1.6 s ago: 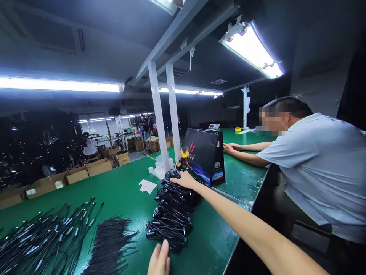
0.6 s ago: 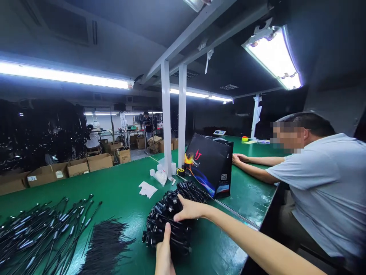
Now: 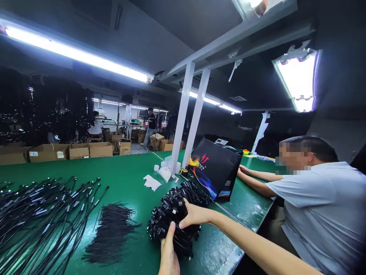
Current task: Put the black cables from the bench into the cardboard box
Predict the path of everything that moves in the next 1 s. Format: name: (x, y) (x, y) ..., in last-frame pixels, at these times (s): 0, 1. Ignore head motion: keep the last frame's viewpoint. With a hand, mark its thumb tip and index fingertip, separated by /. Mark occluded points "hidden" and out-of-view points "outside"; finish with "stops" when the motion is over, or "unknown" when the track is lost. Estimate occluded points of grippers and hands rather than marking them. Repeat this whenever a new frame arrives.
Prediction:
bunch of coiled black cables: (176, 216) (169, 222)
left hand: (172, 223)/(171, 219) (167, 227)/(163, 227)
right hand: (182, 229)/(175, 204) (175, 231)/(173, 226)

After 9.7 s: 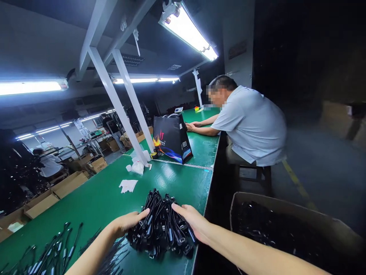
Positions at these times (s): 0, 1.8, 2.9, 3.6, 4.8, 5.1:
bunch of coiled black cables: (161, 227) (321, 255) outside outside hidden hidden
left hand: (149, 209)/(153, 227) (295, 243)/(299, 248) outside outside outside outside

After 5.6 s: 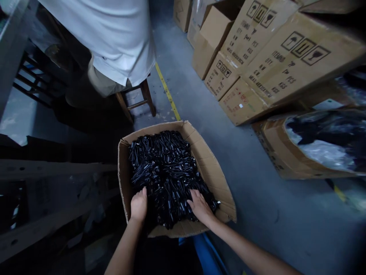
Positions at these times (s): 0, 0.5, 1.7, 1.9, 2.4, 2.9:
left hand: (145, 198)/(146, 192) (145, 189)/(139, 184) (162, 203)/(164, 189) stops
right hand: (187, 200)/(187, 192) (185, 196)/(185, 189) (174, 197)/(173, 182) (167, 206)/(170, 186) (181, 197)/(178, 179) (177, 175)/(174, 166)

